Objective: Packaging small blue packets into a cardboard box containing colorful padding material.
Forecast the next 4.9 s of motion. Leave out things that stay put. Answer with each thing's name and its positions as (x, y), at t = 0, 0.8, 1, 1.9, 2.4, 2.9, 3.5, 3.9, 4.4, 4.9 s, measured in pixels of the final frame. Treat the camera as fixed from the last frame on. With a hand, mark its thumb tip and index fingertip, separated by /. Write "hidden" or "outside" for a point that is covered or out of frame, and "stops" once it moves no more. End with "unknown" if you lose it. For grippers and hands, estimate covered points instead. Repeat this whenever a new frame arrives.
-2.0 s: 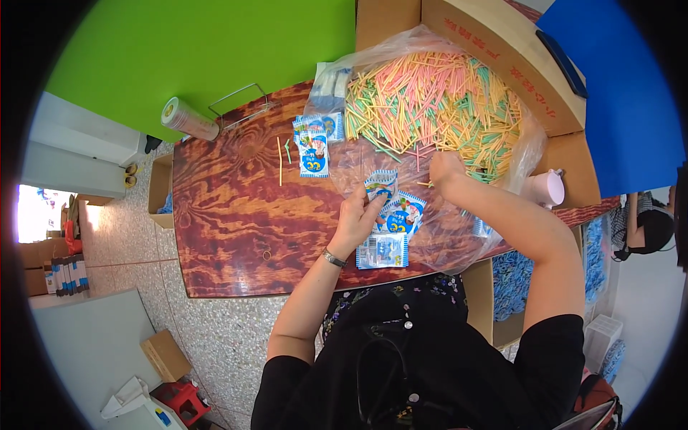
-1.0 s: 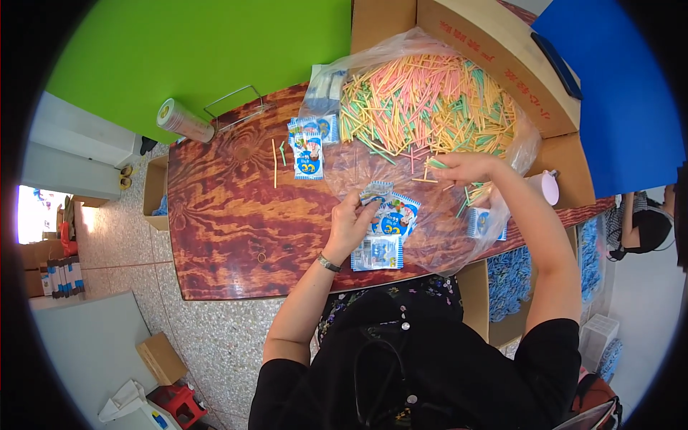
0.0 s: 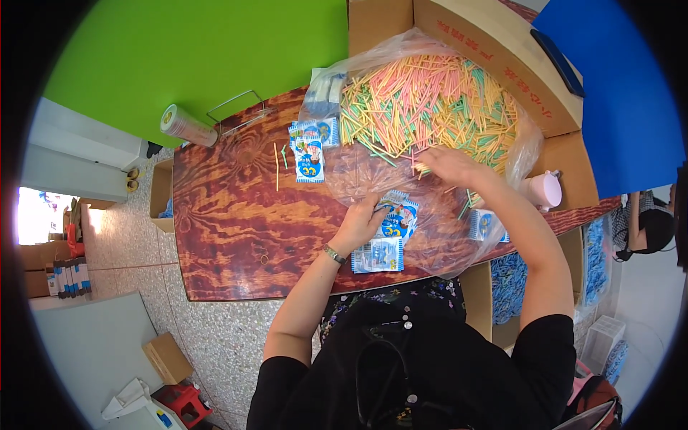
small blue and white packet: (387, 203) (383, 200) (384, 195) (380, 192) (377, 187) (380, 192) (371, 183) (344, 178) (315, 164) (314, 170)
bunch of pastel candy straws: (421, 168) (431, 179) (417, 189) (405, 182) (402, 176) (406, 180) (371, 177) hidden hidden hidden
left hand: (385, 211)/(382, 203) (384, 205)/(375, 198) (381, 201)/(372, 195) (383, 197)/(370, 182) (380, 196)/(368, 182) (371, 201)/(368, 181) (372, 191)/(366, 175) (326, 178)/(327, 175) (305, 159)/(294, 152) (392, 214)/(385, 208)
right hand: (433, 169)/(428, 160) (444, 180)/(446, 176) (422, 200)/(424, 186) (414, 196)/(423, 183) (408, 193)/(418, 181) (423, 189)/(437, 183) (403, 178)/(381, 153) (367, 180)/(364, 170) (407, 210)/(411, 199) (403, 206)/(402, 195)

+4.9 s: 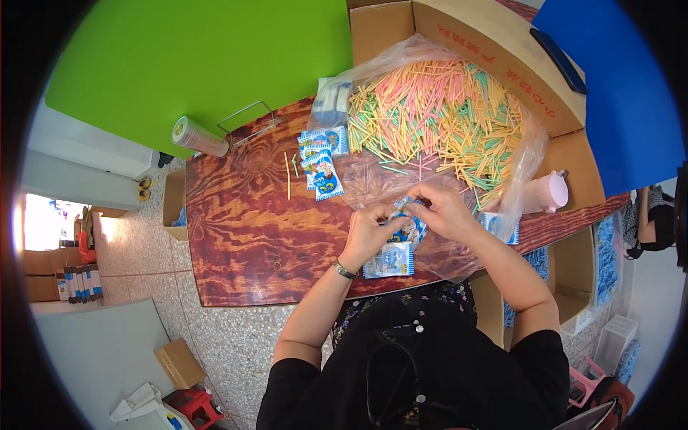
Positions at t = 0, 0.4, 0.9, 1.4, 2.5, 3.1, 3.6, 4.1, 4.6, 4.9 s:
small blue and white packet: (403, 218) (379, 202) (383, 204) (383, 201) (390, 202) (390, 203) (336, 188) (326, 184) stops
small blue and white packet: hidden (400, 226) (400, 226) (400, 226) (400, 226) (400, 226) (399, 223) (400, 216) (394, 212) (404, 206)
bunch of pastel candy straws: hidden hidden hidden (423, 140) (415, 189) hidden hidden hidden hidden hidden
left hand: (402, 219)/(395, 213) (383, 206)/(371, 207) (383, 209)/(372, 212) (386, 207)/(378, 209) (389, 209)/(380, 200) (387, 211)/(387, 195) (328, 200)/(327, 196) (376, 208)/(370, 189) (392, 217)/(382, 217) (405, 218)/(402, 208)
right hand: (411, 210)/(411, 200) (398, 162)/(401, 156) (394, 143)/(410, 137) (419, 143)/(422, 153) (423, 199)/(425, 188) (413, 195)/(411, 185) (418, 220)/(417, 204) (418, 210)/(414, 198) (406, 204)/(400, 192) (390, 165)/(394, 140)

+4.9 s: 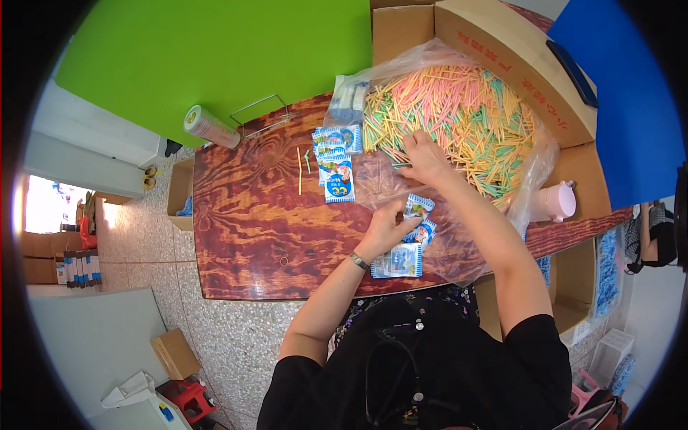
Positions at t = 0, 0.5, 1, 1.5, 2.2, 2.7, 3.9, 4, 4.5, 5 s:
small blue and white packet: (416, 209) (416, 211) (419, 211) (411, 208) (426, 217) (428, 217) (412, 205) (413, 208) (403, 201) (401, 203)
bunch of pastel candy straws: hidden hidden (417, 137) (422, 149) (428, 166) (424, 169) hidden hidden (427, 197) (421, 196)
left hand: (415, 220)/(412, 210) (419, 223)/(411, 213) (419, 224)/(414, 212) (410, 219)/(410, 208) (423, 229)/(420, 209) (421, 229)/(420, 208) (413, 218)/(411, 206) (412, 219)/(411, 206) (406, 208)/(398, 203) (404, 210)/(396, 202)
right hand: (403, 167)/(408, 142) (401, 152)/(411, 141) (420, 144)/(433, 147) (462, 191)/(463, 186) (434, 170)/(442, 165) (436, 174)/(435, 166) (460, 196)/(462, 194) (460, 196)/(461, 195) (445, 203)/(443, 194) (442, 197)/(439, 190)

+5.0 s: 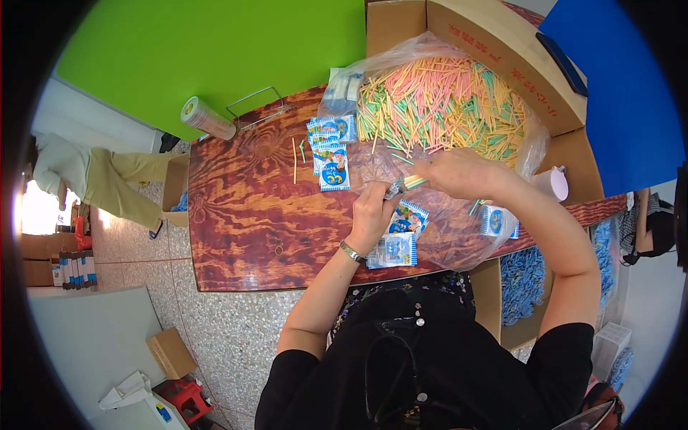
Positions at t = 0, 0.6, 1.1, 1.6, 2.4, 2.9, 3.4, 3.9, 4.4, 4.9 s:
small blue and white packet: (394, 189) (394, 185) (336, 170) stops
small blue and white packet: (406, 219) (406, 219) (404, 219) (406, 220) (414, 206) (415, 210) (437, 227) (440, 239) stops
bunch of pastel candy straws: (414, 182) (397, 181) hidden hidden hidden hidden hidden hidden hidden hidden
left hand: (397, 197)/(390, 189) (395, 195)/(391, 182) (332, 173)/(331, 178) (405, 241)/(398, 204) (413, 215)/(412, 213) (417, 219)/(409, 212) (432, 233)/(429, 222) (431, 248)/(432, 234) stops
right hand: (435, 182)/(432, 175) (410, 190)/(407, 167) (415, 218)/(420, 205) (425, 216)/(421, 208) (422, 202)/(418, 191) (470, 181)/(472, 151) (462, 163)/(468, 141) (462, 151)/(466, 141) (468, 137)/(471, 138) (461, 139)/(466, 125)

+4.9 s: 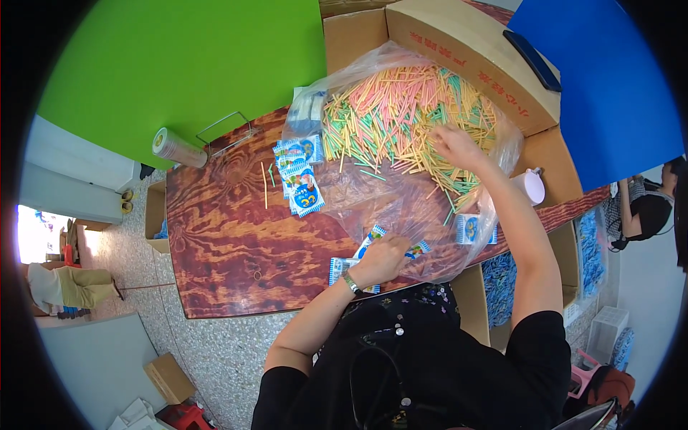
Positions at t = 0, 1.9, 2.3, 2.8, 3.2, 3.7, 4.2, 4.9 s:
small blue and white packet: (415, 250) (389, 193) (381, 209) (380, 209) (382, 211) (376, 209) (368, 215) (359, 223)
bunch of pastel candy straws: (435, 129) hidden (415, 209) (414, 200) (413, 190) (392, 197) hidden hidden
left hand: (405, 260)/(408, 244) (390, 198)/(389, 190) (385, 219)/(372, 208) (382, 220)/(367, 205) (382, 219)/(371, 206) (379, 215)/(373, 202) (367, 207)/(361, 193) (349, 222)/(345, 212)
right hand: (430, 148)/(435, 133) (418, 211)/(429, 201) (416, 216)/(424, 205) (423, 212)/(428, 208) (420, 207)/(426, 192) (408, 199)/(411, 193) (377, 213)/(365, 181) (380, 210)/(376, 202)

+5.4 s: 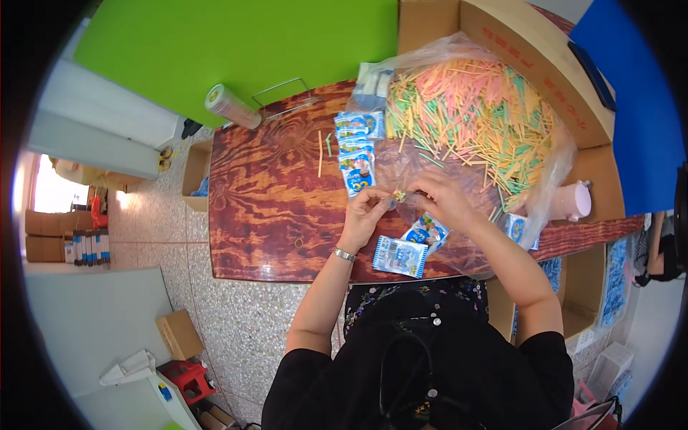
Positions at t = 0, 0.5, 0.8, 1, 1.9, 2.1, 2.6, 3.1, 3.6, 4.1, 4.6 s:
small blue and white packet: (398, 197) (356, 164) (356, 153) (357, 158) stops
small blue and white packet: (426, 233) (426, 233) (423, 232) (423, 233) (430, 224) (433, 225) (441, 206) (441, 211) (451, 219) (453, 221) (447, 168)
bunch of pastel candy straws: hidden hidden hidden hidden hidden hidden hidden hidden hidden (501, 139) (483, 177)
left hand: (384, 202)/(384, 195) (364, 179)/(336, 156) (363, 166)/(336, 143) (363, 170)/(339, 149) (428, 236)/(423, 201) (431, 229)/(427, 206) (436, 213)/(431, 212) (438, 221)/(433, 214) (449, 230)/(439, 220) (450, 233)/(447, 218) (446, 166)/(448, 152)
right hand: (412, 201)/(408, 188) (371, 161)/(374, 150) (432, 215)/(442, 208) (431, 227)/(440, 219) (447, 221)/(447, 210) (448, 213)/(447, 202) (459, 201)/(457, 187) (509, 168)/(506, 163) (505, 164)/(505, 161) (503, 150)/(503, 143) (481, 169)/(472, 172)

